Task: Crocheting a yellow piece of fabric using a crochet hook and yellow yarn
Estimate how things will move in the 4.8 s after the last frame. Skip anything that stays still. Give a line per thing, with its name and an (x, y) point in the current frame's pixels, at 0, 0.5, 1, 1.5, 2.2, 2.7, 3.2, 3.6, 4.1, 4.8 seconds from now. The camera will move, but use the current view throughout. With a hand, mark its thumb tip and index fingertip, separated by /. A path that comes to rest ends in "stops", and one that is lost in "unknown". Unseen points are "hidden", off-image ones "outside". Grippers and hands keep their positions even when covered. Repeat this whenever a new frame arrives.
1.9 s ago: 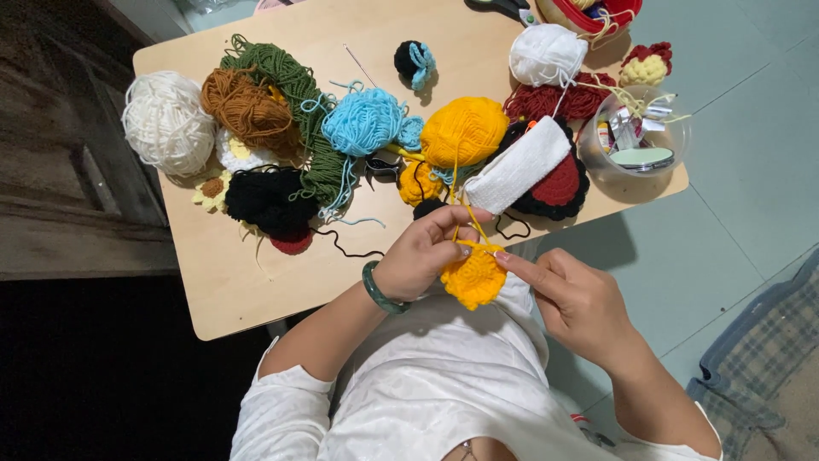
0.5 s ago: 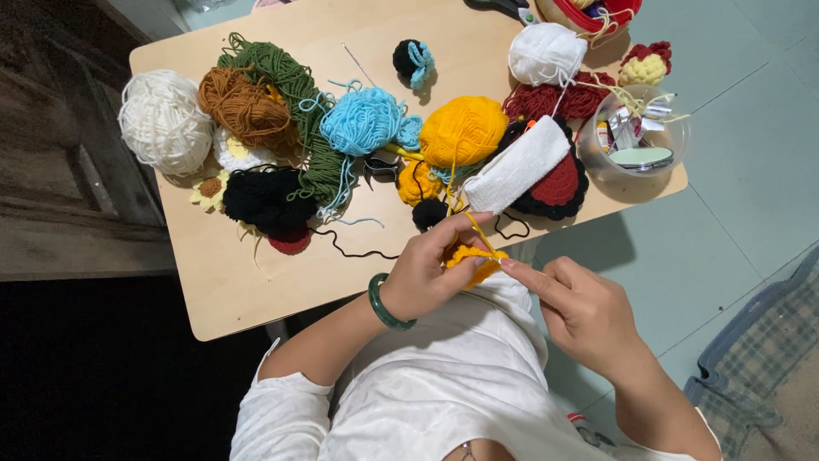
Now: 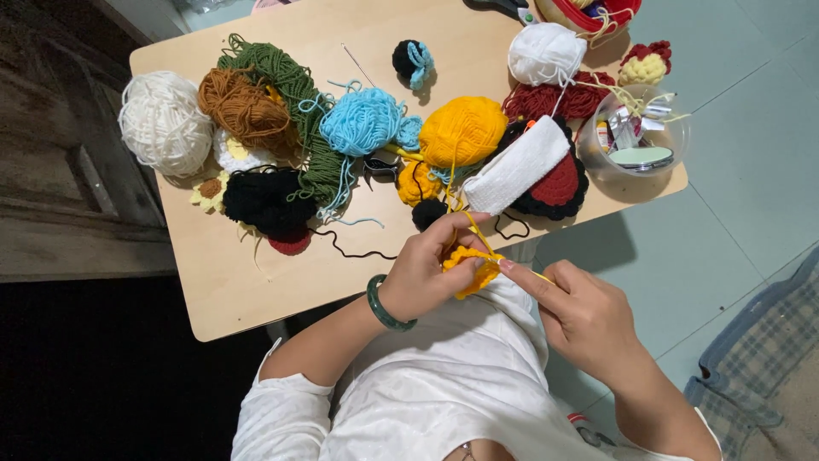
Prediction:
yellow crochet piece: (471, 271) (470, 272) (468, 261) (467, 251) (467, 238) (474, 248) (479, 243) (472, 263) (462, 254) (464, 260)
yellow-handled crochet hook: (518, 268) (519, 268) (509, 263) (504, 254) (499, 247) (494, 244) (496, 250) (494, 246) (511, 253) (514, 253)
left hand: (480, 269)/(485, 224) (477, 266)/(484, 225) (474, 257)/(484, 238) (486, 237)/(497, 236) (473, 235)/(457, 190) (477, 237)/(445, 181) (485, 243)/(451, 186) (477, 247)/(448, 182) (469, 242)/(453, 174) (471, 240)/(467, 186)
right hand: (548, 287)/(507, 269) (548, 288)/(505, 269) (541, 282)/(497, 263) (511, 261)/(493, 236) (508, 258)/(490, 235) (503, 255)/(488, 232) (502, 254)/(496, 238) (505, 255)/(485, 242) (523, 265)/(487, 244) (524, 266)/(492, 242)

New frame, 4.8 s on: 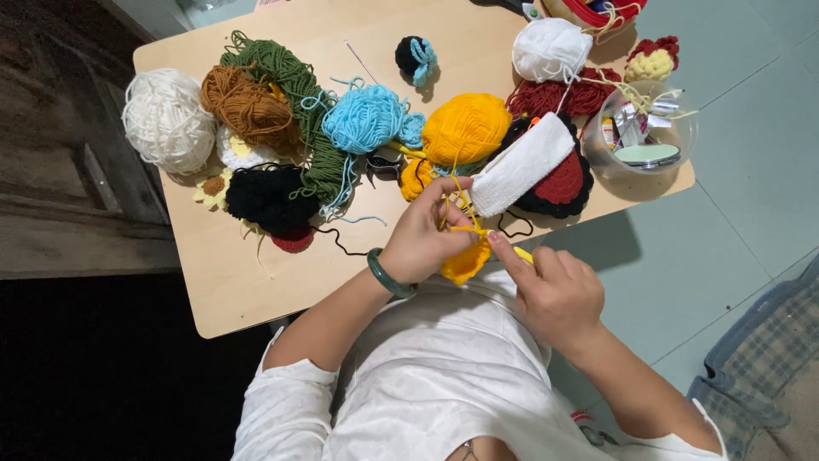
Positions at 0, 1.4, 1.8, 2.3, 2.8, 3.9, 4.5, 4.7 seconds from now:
yellow crochet piece: (467, 257) (497, 258) (483, 257) (475, 265) (464, 268) (466, 267) (460, 274) (463, 273)
yellow-handled crochet hook: (518, 251) (516, 258) (516, 256) (520, 247) (527, 259) (522, 253) (531, 274) (529, 271)
left hand: (475, 238)/(470, 183) (494, 246)/(513, 242) (497, 245)/(506, 204) (488, 250)/(488, 196) (475, 256)/(490, 215) (482, 252)/(487, 207) (478, 263)/(498, 235) (481, 262)/(501, 234)
right hand: (529, 265)/(496, 240) (520, 262)/(506, 234) (518, 257)/(509, 227) (529, 252)/(522, 243) (551, 264)/(529, 259) (526, 256)/(526, 250) (542, 282)/(534, 268) (537, 279)/(529, 260)

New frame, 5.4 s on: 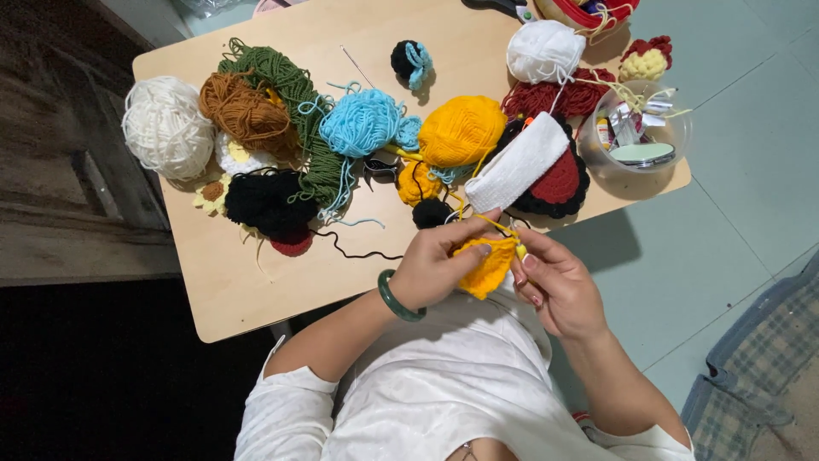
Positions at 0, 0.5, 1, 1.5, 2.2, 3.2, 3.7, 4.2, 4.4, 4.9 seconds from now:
yellow crochet piece: (485, 266) (475, 278) (481, 254) (491, 248) (479, 256) (463, 261) (468, 268) (475, 268) (460, 266) (467, 272)
left hand: (490, 252)/(500, 225) (480, 255)/(498, 227) (487, 251)/(494, 236) (494, 245)/(488, 208) (489, 249)/(502, 228) (479, 245)/(480, 221) (484, 256)/(493, 231) (497, 259)/(497, 224) (480, 255)/(484, 238) (482, 259)/(498, 243)
right hand: (526, 259)/(519, 226) (549, 272)/(510, 260) (541, 270)/(505, 252) (511, 260)/(504, 235) (534, 278)/(509, 250) (529, 256)/(515, 247) (524, 272)/(511, 244) (514, 257)/(508, 240) (528, 262)/(513, 252) (530, 274)/(515, 248)

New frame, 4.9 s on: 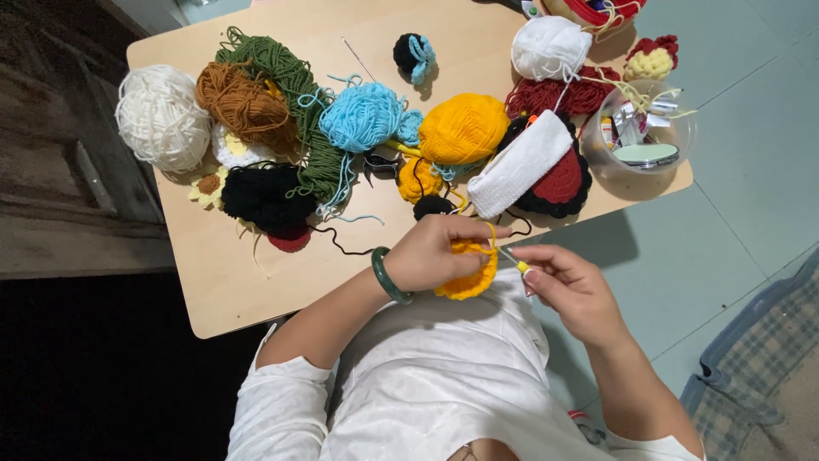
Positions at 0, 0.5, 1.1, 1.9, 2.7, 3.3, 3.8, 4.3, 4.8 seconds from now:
yellow crochet piece: (467, 270) (484, 266) (472, 279) (472, 287) (471, 282) (473, 264) (484, 243) (472, 255) (478, 249)
yellow-handled crochet hook: (522, 266) (522, 257) (512, 266) (509, 261) (516, 264) (534, 266) (510, 244) (504, 239) (510, 255)
left hand: (483, 258)/(500, 242) (489, 246)/(497, 229) (480, 261)/(499, 249) (481, 270)/(506, 242) (483, 273)/(505, 248) (482, 257)/(489, 233) (488, 242)/(495, 221) (481, 243)/(479, 206) (482, 243)/(493, 222)
right hand: (530, 273)/(515, 247) (526, 262)/(515, 231) (555, 279)/(509, 261) (530, 272)/(498, 254) (538, 274)/(504, 258) (545, 276)/(503, 257) (527, 265)/(500, 236) (524, 255)/(498, 235) (530, 273)/(502, 245)

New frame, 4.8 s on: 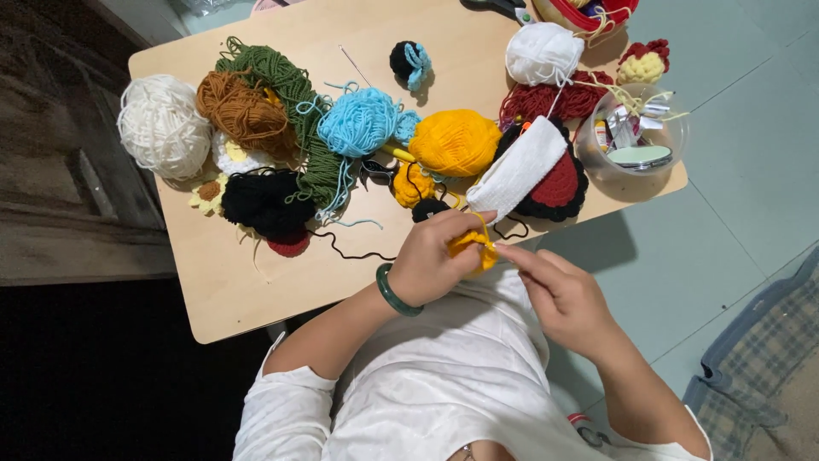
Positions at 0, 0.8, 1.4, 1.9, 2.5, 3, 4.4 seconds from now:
yellow crochet piece: (476, 251) (479, 245) (466, 250) (458, 251) (486, 252) (459, 260) hidden
left hand: (480, 245)/(490, 224) (496, 246)/(494, 212) (478, 245)/(482, 219) (470, 251)/(480, 229) (508, 240)/(512, 216) (478, 249)/(487, 239) (497, 247)/(509, 241)
right hand: (528, 275)/(500, 247) (511, 253)/(510, 233) (526, 254)/(515, 245) (533, 267)/(519, 261) (515, 251)/(507, 217) (538, 259)/(512, 248) (517, 264)/(504, 227)

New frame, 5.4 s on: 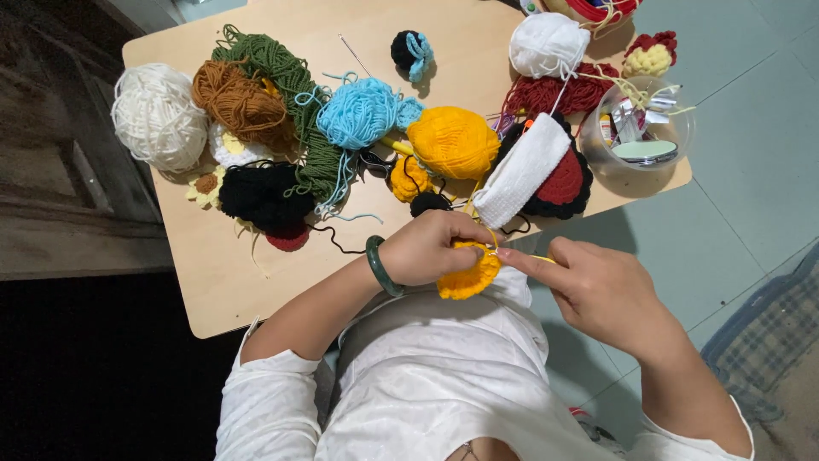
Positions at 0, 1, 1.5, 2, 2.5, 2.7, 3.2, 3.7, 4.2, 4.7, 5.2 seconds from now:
yellow crochet piece: (468, 270) (473, 247) (479, 248) (480, 256) (477, 250) (499, 242) (464, 241) (459, 248) (484, 249) (454, 254) (478, 251)
yellow-handled crochet hook: (527, 257) (521, 240) (518, 242) (519, 249) (525, 255) (518, 244) (516, 234) (521, 249) (514, 240) (526, 254) (511, 238)
left hand: (482, 253)/(500, 238) (482, 231)/(485, 208) (490, 242)/(496, 218) (487, 247)/(499, 222) (495, 254)/(505, 218) (504, 237)/(517, 223) (482, 228)/(483, 186) (481, 238)/(486, 207) (498, 241)/(497, 220) (475, 245)/(485, 218) (494, 225)/(499, 216)
right hand: (553, 269)/(505, 254) (524, 246)/(497, 228) (549, 263)/(506, 237) (526, 253)/(507, 231) (531, 257)/(510, 235) (527, 248)/(517, 229) (521, 240)/(519, 231) (540, 258)/(527, 250) (519, 245)/(518, 231) (542, 254)/(527, 249) (522, 249)/(519, 235)

